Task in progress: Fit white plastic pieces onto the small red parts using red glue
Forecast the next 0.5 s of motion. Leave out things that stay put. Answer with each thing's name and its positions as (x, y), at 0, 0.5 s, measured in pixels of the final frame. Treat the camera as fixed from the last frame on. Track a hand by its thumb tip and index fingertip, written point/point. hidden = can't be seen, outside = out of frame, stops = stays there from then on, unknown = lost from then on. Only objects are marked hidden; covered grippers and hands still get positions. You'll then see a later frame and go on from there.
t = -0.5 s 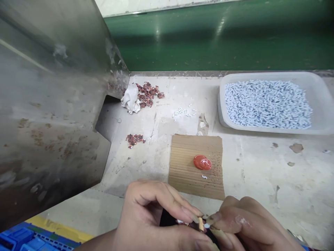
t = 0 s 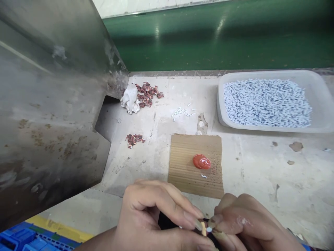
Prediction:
small red part: (200, 228) (209, 244)
left hand: outside/(199, 241) outside

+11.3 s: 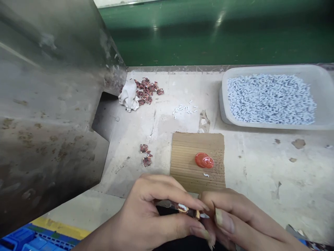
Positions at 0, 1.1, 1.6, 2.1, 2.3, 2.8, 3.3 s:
small red part: (191, 212) (189, 215) (197, 227) (214, 162) (217, 49) (235, 48) (235, 48)
small red part: (144, 149) (144, 149) (144, 149) (144, 149) (144, 149) (141, 152) (138, 155)
small white plastic piece: (204, 216) hidden (217, 229) hidden hidden hidden hidden
left hand: (210, 232)/(212, 215) (213, 236)/(199, 229) outside/(214, 233) (168, 193)/(163, 170) (128, 158)/(134, 146) (144, 155)/(155, 151) (147, 157)/(149, 149)
right hand: (205, 211)/(205, 244) (204, 220)/(196, 247) unknown

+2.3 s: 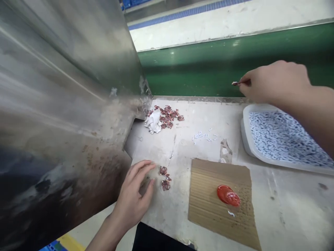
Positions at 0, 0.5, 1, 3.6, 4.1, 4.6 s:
small red part: (237, 84) (256, 83) stops
small red part: (163, 171) (162, 174) (160, 177) hidden hidden (187, 214)
left hand: (150, 178)/(156, 167) (166, 179)/(175, 176) (169, 181)/(171, 173) outside outside (200, 222)/(209, 210)

